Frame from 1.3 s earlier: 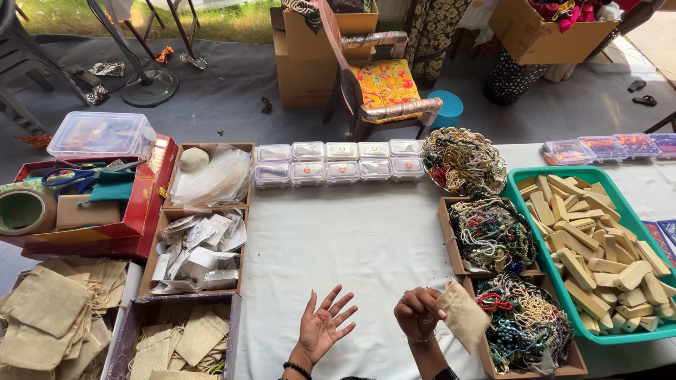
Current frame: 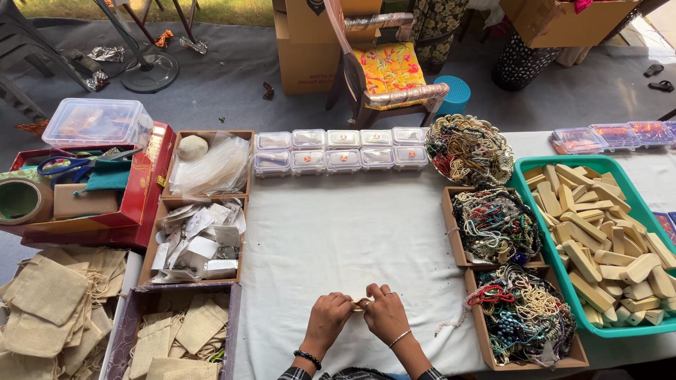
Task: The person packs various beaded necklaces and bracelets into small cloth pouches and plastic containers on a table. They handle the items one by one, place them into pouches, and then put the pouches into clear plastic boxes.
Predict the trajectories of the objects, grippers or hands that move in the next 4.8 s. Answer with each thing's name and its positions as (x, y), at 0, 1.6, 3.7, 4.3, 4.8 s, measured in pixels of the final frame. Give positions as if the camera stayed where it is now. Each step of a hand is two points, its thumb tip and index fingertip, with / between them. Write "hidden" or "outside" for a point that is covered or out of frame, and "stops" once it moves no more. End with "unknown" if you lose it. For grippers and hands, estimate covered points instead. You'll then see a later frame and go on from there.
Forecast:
beige cloth pouch: (360, 305) (349, 317) (357, 310) (372, 288) (354, 309)
left hand: (355, 310)/(352, 308) (346, 312)/(348, 303) outside (345, 332)/(348, 328) (349, 336)/(351, 334)
right hand: (368, 310)/(362, 307) (370, 307)/(361, 311) (370, 308)/(371, 307) (383, 295)/(383, 286) (365, 325)/(359, 320)

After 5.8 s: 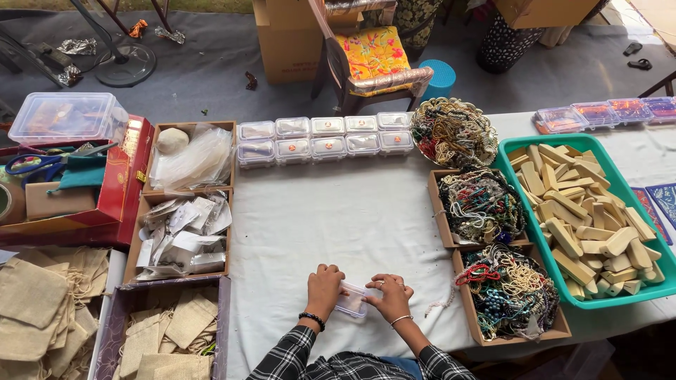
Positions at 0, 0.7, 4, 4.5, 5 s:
small clear plastic box: (353, 301) (350, 302) (397, 106) stops
right hand: (363, 302)/(367, 290) (363, 299)/(365, 291) (477, 185)/(481, 183) (494, 164)/(496, 164) (487, 132)/(488, 130)

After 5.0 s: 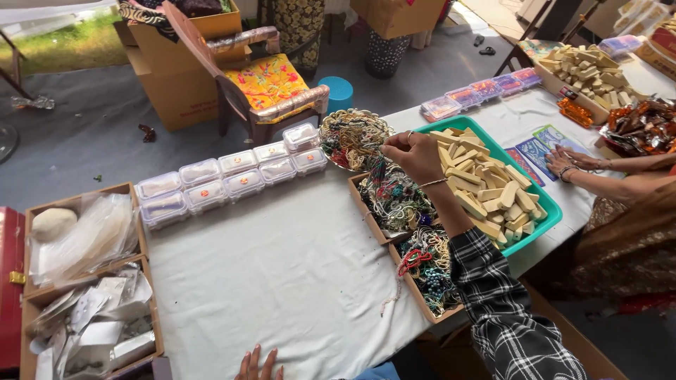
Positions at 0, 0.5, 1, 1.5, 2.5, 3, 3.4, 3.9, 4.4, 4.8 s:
multicolored beaded fringe necklace: (384, 182) (323, 270) (317, 287) (317, 288) (292, 301) (290, 309) (292, 295) (280, 271) (292, 293) (301, 288)
left hand: (280, 366)/(274, 346) (282, 366)/(278, 346) (273, 341)/(271, 334) (324, 299)/(318, 287) (263, 326)/(257, 310) (236, 337)/(234, 336) (219, 314)/(220, 316) (218, 300)/(215, 301) (246, 350)/(239, 339) (297, 310)/(298, 303)
right hand: (384, 148)/(386, 145) (375, 251)/(369, 249) (299, 284)/(300, 273) (326, 261)/(324, 262) (331, 303)/(319, 288) (350, 283)/(349, 280) (340, 260)/(339, 261) (338, 241)/(336, 240) (345, 293)/(341, 281) (339, 296)/(336, 286)

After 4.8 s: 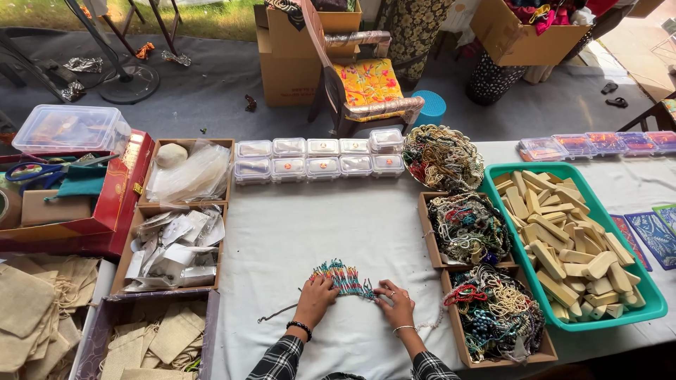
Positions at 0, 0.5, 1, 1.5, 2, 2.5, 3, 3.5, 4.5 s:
multicolored beaded fringe necklace: (342, 280) (340, 279) (337, 286) (335, 289) (331, 286) (339, 294) (341, 289) (344, 289) (340, 294)
left hand: (333, 297)/(336, 292) (320, 295)/(319, 292) (317, 297)/(313, 294) (299, 304)/(297, 300) (302, 348)/(297, 341) (286, 312)/(282, 311) (288, 309)/(284, 305) (287, 308)/(286, 306) (284, 311)/(282, 310)
right hand: (376, 300)/(375, 290) (377, 301)/(376, 292) (377, 302)/(379, 299) (378, 303)/(379, 299) (379, 299)/(380, 297) (401, 296)/(401, 295) (401, 289)/(401, 289) (405, 287)/(405, 286) (336, 324)/(335, 318)

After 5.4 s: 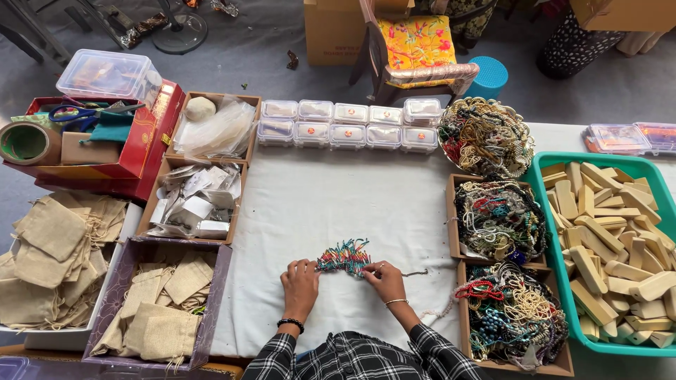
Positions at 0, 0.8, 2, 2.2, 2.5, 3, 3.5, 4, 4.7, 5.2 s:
multicolored beaded fringe necklace: (344, 259) (363, 288) (352, 262) (349, 262) (351, 257) (348, 251) (347, 248) (347, 249) (362, 246) (357, 237)
left hand: (320, 275)/(315, 264) (358, 281)/(359, 275) (355, 245)/(353, 257) (357, 240)/(351, 255) (354, 234)/(343, 248) (342, 229)/(334, 241) (331, 239)/(324, 248) (330, 243)/(326, 249) (353, 264)/(357, 255) (345, 252)/(347, 239)
right hand: (366, 271)/(366, 266) (368, 276)/(371, 273) (364, 259)/(360, 256) (360, 256)/(357, 255) (363, 255)/(358, 253) (368, 258)/(365, 255) (373, 241)/(367, 242) (370, 245)/(370, 236) (376, 230)/(376, 220) (374, 225)/(372, 218)

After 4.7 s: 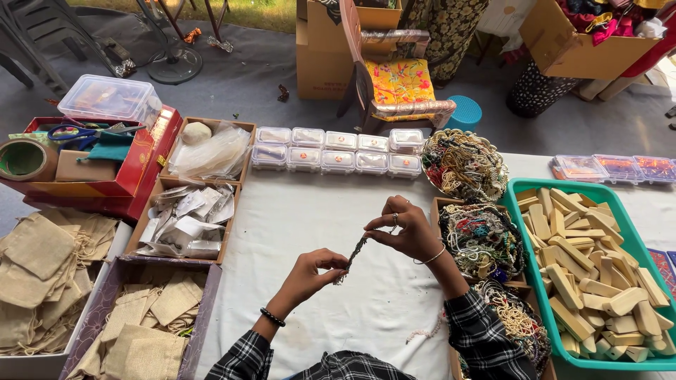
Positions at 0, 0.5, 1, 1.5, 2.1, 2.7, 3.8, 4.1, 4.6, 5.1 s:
left hand: (345, 273)/(349, 264) (337, 261)/(339, 249) (331, 256)/(332, 249) (337, 269)/(337, 258) (334, 277)/(337, 265) (334, 272)/(348, 279) (333, 276)/(330, 267) (334, 283)/(333, 277) (332, 281)/(335, 278) (337, 289)/(338, 279)
right hand: (367, 238)/(367, 228) (365, 233)/(364, 225) (364, 233)/(363, 227) (374, 223)/(375, 214) (380, 220)/(381, 212) (374, 224)/(376, 216) (375, 230)/(377, 225) (380, 229)/(382, 222) stops

